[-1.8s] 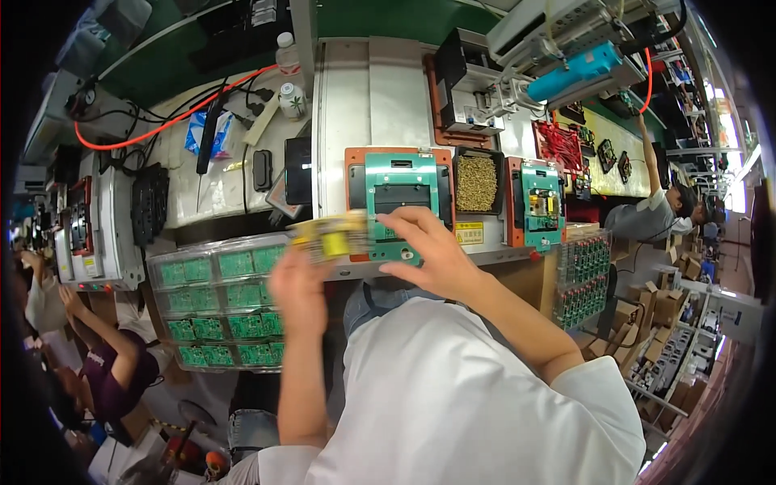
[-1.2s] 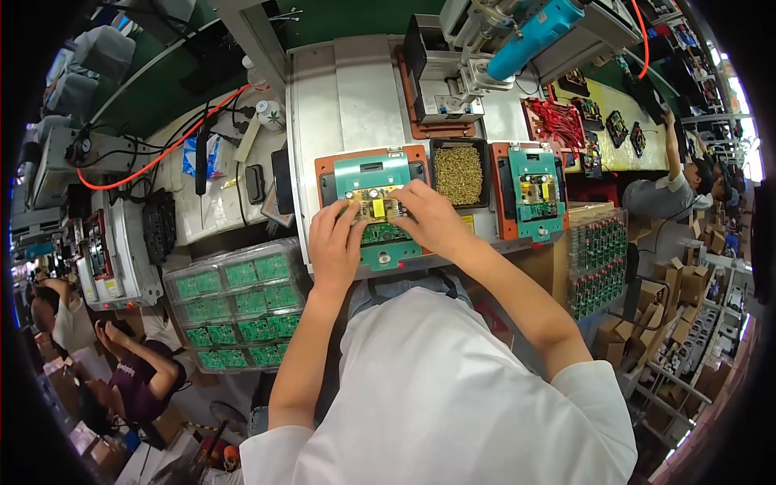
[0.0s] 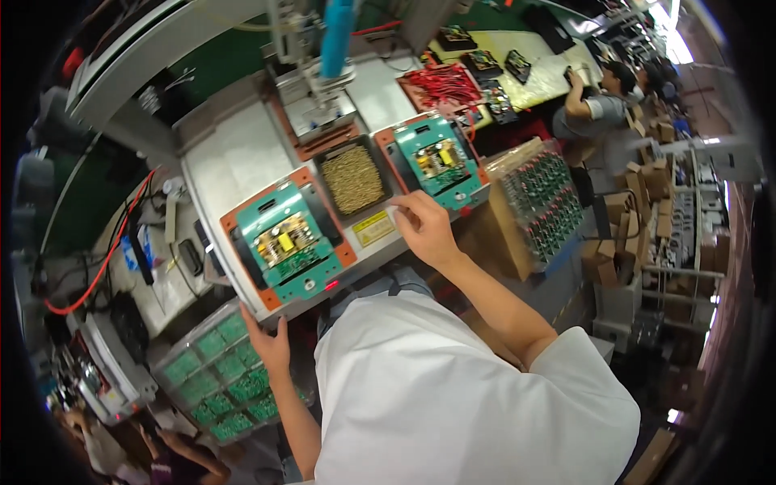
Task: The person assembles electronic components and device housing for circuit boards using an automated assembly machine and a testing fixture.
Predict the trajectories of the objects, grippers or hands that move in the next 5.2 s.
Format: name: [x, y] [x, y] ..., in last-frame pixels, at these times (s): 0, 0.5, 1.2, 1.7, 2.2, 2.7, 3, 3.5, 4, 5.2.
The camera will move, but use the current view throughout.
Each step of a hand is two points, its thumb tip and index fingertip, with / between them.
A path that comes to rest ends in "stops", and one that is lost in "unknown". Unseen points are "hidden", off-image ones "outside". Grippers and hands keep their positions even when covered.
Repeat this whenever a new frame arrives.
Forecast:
black housing with mounted circuit boards: [438, 159] [438, 159] [438, 159] [436, 171] [437, 210] [435, 205] [430, 212] [429, 213] [504, 170] [583, 131]
teal fixture lid: [427, 136] [424, 141] [362, 88] [390, 80] stops
red connector wire: hidden hidden hidden hidden hidden [377, 77] [371, 75] [408, 51] [455, 216] [486, 214]
left hand: [283, 320]/[246, 301] [238, 317]/[210, 302] [325, 285]/[317, 271] [357, 267]/[331, 248] [356, 282]/[321, 256] [349, 275]/[310, 254] [347, 281]/[314, 259] [346, 272]/[316, 252] [380, 241]/[338, 229] [416, 224]/[402, 186]
right hand: [397, 216]/[393, 203] [440, 209]/[445, 192] [375, 85]/[374, 63] [385, 166]/[385, 158] [413, 91]/[423, 90] [386, 74]/[387, 68] [382, 73]/[377, 64] [413, 49]/[410, 42] [418, 183]/[413, 174] [483, 194]/[487, 177]

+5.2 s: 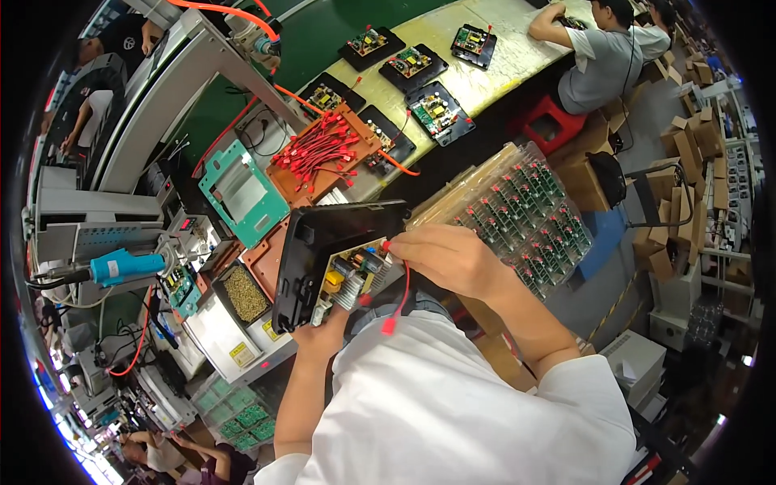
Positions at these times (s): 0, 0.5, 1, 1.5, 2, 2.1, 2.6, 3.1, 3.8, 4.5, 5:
black housing with mounted circuit boards: [339, 263] [356, 226] [459, 99] [511, 42] stops
teal fixture lid: [242, 192] [242, 192] [242, 192] [242, 192] [242, 192] [242, 192] [242, 192] [242, 192] [242, 192] [242, 192] [334, 112]
black plastic housing: hidden hidden hidden hidden hidden [189, 342] [308, 288] [439, 171] [420, 177] [397, 182] [397, 182]
small green circuit board: hidden hidden hidden hidden hidden hidden hidden hidden [548, 161] [423, 205] [409, 214]
red connector wire: [404, 289] [395, 247] hidden hidden hidden hidden hidden hidden hidden hidden hidden
left hand: [344, 297]/[315, 267] [348, 259]/[328, 234] [386, 298]/[382, 263] [213, 338]/[212, 331] [202, 350]/[187, 354] [201, 357]/[189, 359] [345, 326]/[325, 302] [421, 210]/[421, 195] [421, 210]/[416, 187] [399, 224]/[395, 211] [385, 227]/[380, 218]
right hand: [407, 260]/[398, 246] [422, 227]/[412, 200] [481, 122]/[488, 115] [519, 61]/[514, 59] [583, 89]/[576, 89] [583, 91]/[576, 88] [602, 135]/[592, 133] [587, 188]/[582, 185] [546, 163]/[543, 148] [436, 193]/[429, 186] [379, 105]/[370, 91]

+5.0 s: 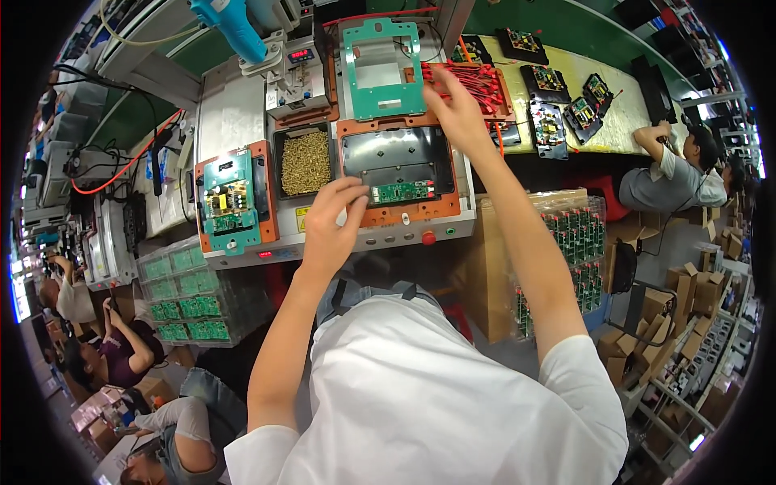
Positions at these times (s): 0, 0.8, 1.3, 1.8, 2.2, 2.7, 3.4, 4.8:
teal fixture lid: [383, 68] [400, 159] [345, 90] stops
teal fixture lid: [230, 201] [230, 201] [230, 201] [230, 201] [230, 201] [230, 201] [230, 201] [203, 137]
yellow power circuit board: hidden hidden hidden [205, 296] [212, 247] [368, 166] [341, 84] [341, 84]
left hand: [364, 198]/[365, 188] [378, 213]/[365, 225] [289, 217]/[278, 215] [226, 286]/[214, 287] [235, 256]/[243, 240] [370, 196]/[360, 170] [340, 219]/[335, 203] [226, 137]/[219, 121]
right hand: [427, 93]/[427, 77] [430, 211]/[432, 201] [430, 188]/[425, 181] [382, 215]/[373, 212] [321, 272]/[305, 240] [410, 193]/[409, 169] [435, 196]/[434, 177] [362, 249]/[363, 245]

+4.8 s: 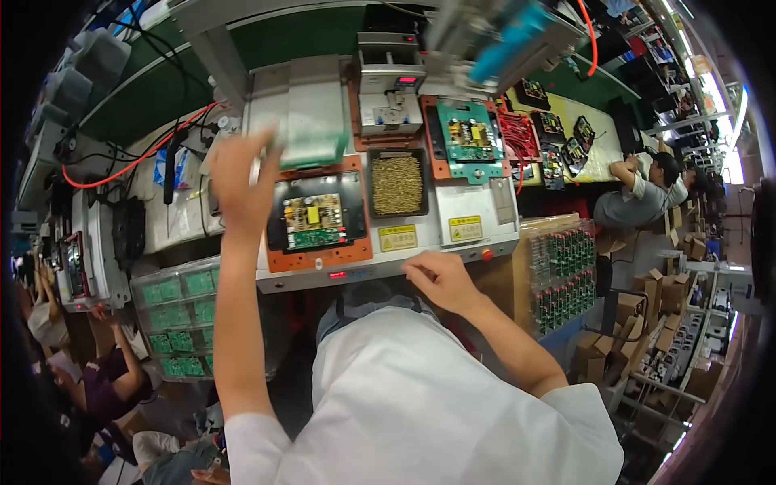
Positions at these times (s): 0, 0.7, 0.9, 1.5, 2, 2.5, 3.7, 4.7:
yellow power circuit board: [312, 213] [293, 231] [302, 258] [361, 251] [400, 218] [435, 217] [510, 170] hidden
teal fixture lid: [303, 145] [309, 126] stops
black plastic housing: [286, 218] [263, 205] [289, 233] [338, 237] [366, 210] [386, 200] [506, 166] hidden
red connector wire: hidden hidden hidden [455, 137] [465, 150] [439, 224] hidden hidden
left hand: [281, 150]/[280, 131] [202, 241]/[198, 224] [275, 288]/[264, 249] [320, 280]/[304, 249] [350, 249]/[333, 223] [385, 250]/[364, 225] [416, 256]/[415, 244] [161, 248]/[147, 244]
right hand: [409, 268]/[407, 265] [306, 199]/[307, 193] [340, 213]/[337, 197] [457, 146]/[458, 143] [477, 161]/[462, 149] [442, 230]/[441, 219] [520, 209]/[521, 197] [585, 205]/[583, 201]

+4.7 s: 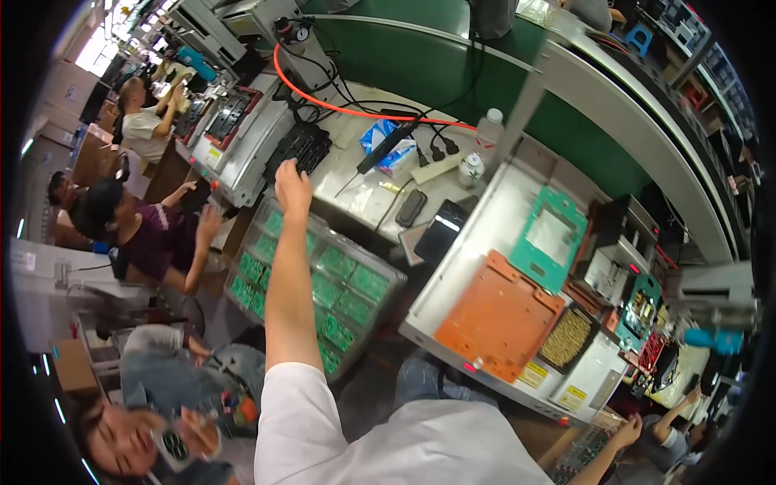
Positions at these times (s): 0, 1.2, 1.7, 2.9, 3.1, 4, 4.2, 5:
teal fixture lid: [549, 239] [549, 239] [549, 239] [549, 239] [549, 239] [463, 240] [469, 241] [420, 246]
black plastic housing: [297, 152] [386, 197] [406, 213] [434, 240] stops
small green circuit board: hidden hidden [582, 409] [422, 264] [408, 265] stops
left hand: [304, 172]/[295, 159] [353, 210]/[362, 204] [380, 250]/[385, 242] [427, 260]/[431, 250] [420, 264]/[424, 255] [417, 264]/[397, 271] [376, 259]/[365, 259] [297, 234]/[304, 227]
right hand: [635, 416]/[636, 411] [553, 438]/[555, 435] [577, 399]/[581, 399] [462, 282]/[471, 266] [475, 259]/[488, 241] [435, 291]/[436, 279] [446, 290]/[452, 285] [424, 296]/[436, 293]

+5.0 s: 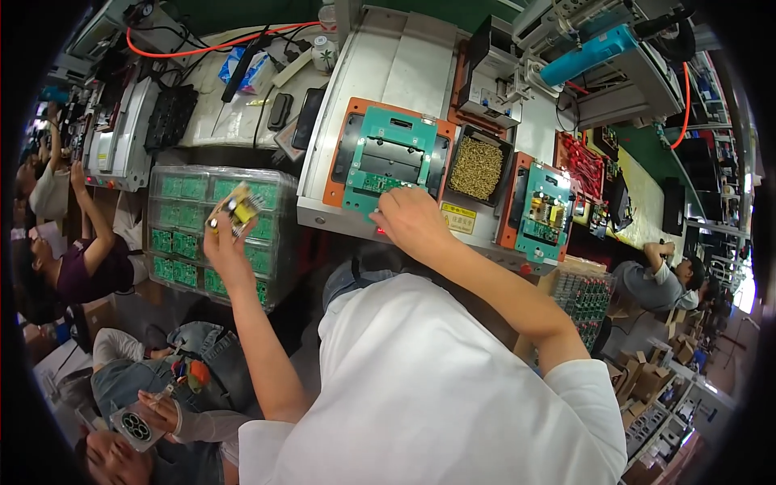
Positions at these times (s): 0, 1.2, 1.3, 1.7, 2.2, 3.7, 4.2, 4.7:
teal fixture lid: [546, 212] [546, 212] [546, 212] [546, 212] [546, 212] [515, 203] [530, 126] [530, 126]
black plastic housing: hidden hidden hidden hidden hidden hidden [469, 198] [417, 207]
small green circuit board: hidden hidden hidden hidden hidden hidden [468, 221] [395, 249]
yellow power circuit board: [548, 210] [548, 210] [548, 210] [548, 210] [548, 210] [548, 210] [548, 210] [501, 240]
yellow power circuit board: [236, 211] [380, 167] [380, 165] [381, 170] [378, 170] [367, 97] stops
left hand: [221, 216]/[224, 205] [366, 178]/[365, 165] [364, 179]/[363, 168] [357, 185]/[356, 177] [354, 188]/[355, 179] [256, 228]/[241, 208] [324, 230]/[327, 218] [384, 255]/[389, 217]
right hand: [378, 219]/[389, 211] [394, 183]/[394, 160] [393, 182]/[394, 159] [391, 192]/[392, 168] [388, 194]/[390, 170] [494, 228]/[507, 208] [496, 157]/[498, 146] [481, 207]/[488, 195]

